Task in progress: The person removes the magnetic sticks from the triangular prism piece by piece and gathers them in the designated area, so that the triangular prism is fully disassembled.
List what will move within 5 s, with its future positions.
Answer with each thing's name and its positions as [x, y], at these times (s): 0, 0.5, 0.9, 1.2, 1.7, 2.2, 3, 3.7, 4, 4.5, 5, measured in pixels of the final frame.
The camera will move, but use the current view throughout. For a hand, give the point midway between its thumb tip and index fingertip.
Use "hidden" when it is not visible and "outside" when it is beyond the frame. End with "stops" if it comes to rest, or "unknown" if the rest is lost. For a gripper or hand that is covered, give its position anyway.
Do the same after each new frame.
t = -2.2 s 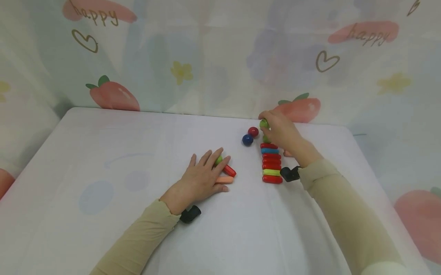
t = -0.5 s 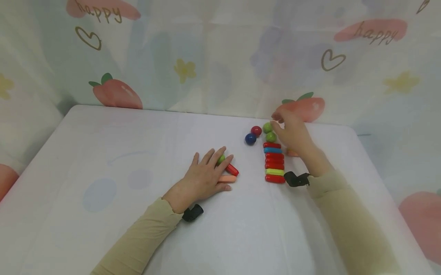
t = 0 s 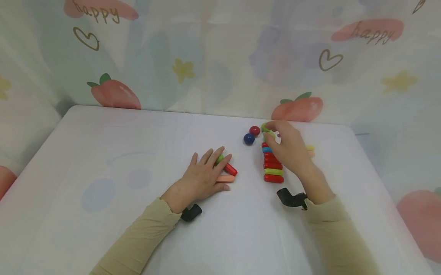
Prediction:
short red magnetic stick: [230, 169] [230, 169] [230, 169] [229, 167] [229, 167] [230, 167] [239, 165] [256, 168] [265, 170] [273, 175] [273, 180]
right hand: [271, 132] [259, 148] [244, 161] [236, 167] [234, 168] [235, 167] [242, 165] [260, 171] [268, 174] [275, 177] [276, 183]

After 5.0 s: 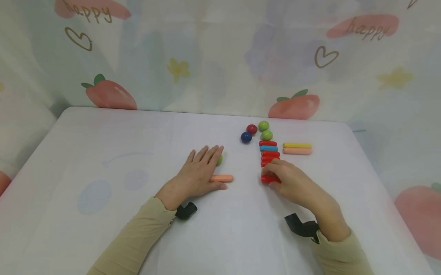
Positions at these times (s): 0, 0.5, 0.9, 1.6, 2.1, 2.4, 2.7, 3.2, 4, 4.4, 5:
short red magnetic stick: [269, 179] [269, 182] [269, 183] [268, 184] [273, 184] [276, 185] stops
right hand: [273, 182] [274, 184] [275, 184] [273, 181] [252, 172] [236, 176] [229, 179] [234, 177] [230, 177] [230, 177] [242, 177]

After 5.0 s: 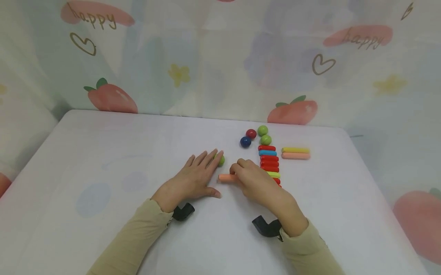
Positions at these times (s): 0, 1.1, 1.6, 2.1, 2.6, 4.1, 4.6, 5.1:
long peach magnetic stick: [229, 178] [265, 161] [272, 162] [283, 163] [292, 162] [294, 161] [295, 161] [300, 162]
right hand: [241, 180] [268, 165] [274, 163] [285, 163] [296, 162] [300, 161] [302, 160] [295, 155]

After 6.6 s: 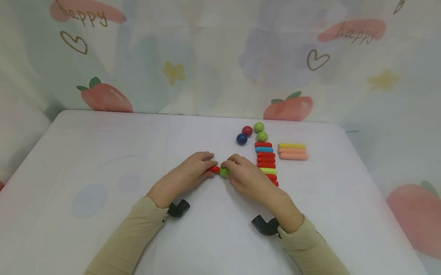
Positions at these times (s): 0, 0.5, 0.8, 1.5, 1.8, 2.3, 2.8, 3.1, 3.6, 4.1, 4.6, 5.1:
green magnetic ball: [225, 172] [225, 173] [225, 172] [233, 168] [235, 165] [249, 148] [263, 136] [269, 131] [272, 130] [271, 132] [276, 138] [276, 138]
right hand: [232, 173] [231, 174] [231, 174] [238, 172] [242, 168] [255, 150] [269, 138] [274, 133] [278, 131] [277, 132] [278, 129] [262, 135]

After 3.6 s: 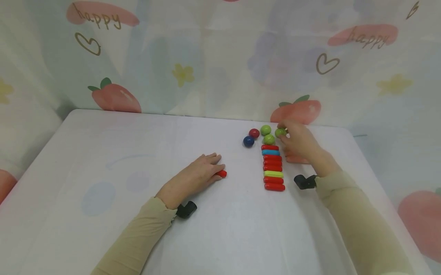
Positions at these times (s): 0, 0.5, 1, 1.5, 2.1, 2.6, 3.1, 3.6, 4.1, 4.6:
green magnetic ball: [280, 133] [279, 135] [284, 141] stops
short red magnetic stick: [221, 173] [221, 174] [222, 174] [221, 174] [223, 174] [221, 174] [223, 175] [224, 177] [226, 177] [236, 169]
right hand: [285, 134] [284, 134] [286, 132] [269, 137] [237, 166] [231, 175] [231, 178] [230, 179] [230, 178] [240, 170]

